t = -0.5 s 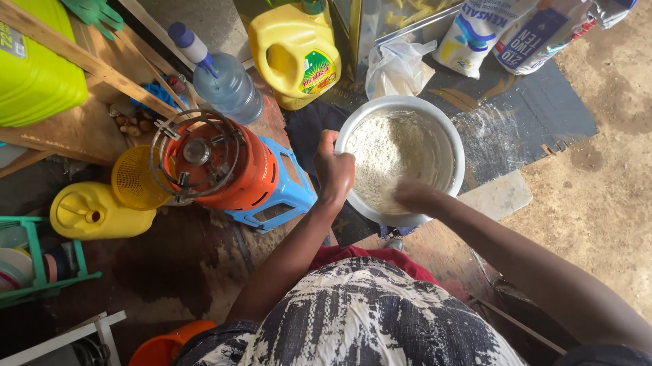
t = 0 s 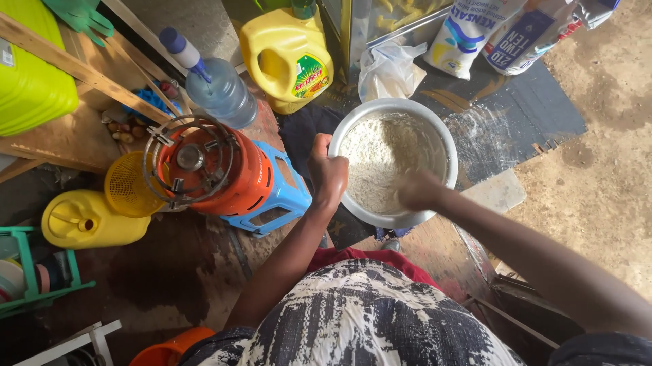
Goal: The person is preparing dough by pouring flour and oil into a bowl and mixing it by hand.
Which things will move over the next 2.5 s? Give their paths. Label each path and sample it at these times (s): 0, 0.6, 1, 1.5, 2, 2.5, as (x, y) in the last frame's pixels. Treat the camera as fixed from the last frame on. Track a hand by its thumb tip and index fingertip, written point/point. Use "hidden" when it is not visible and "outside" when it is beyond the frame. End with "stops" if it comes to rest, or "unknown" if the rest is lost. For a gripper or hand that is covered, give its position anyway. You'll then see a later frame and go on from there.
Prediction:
right hand: (408, 193)/(411, 199) (375, 205)/(376, 208) (351, 185)/(347, 176) (371, 188)/(359, 172) (365, 185)/(350, 180) (388, 179)/(375, 163)

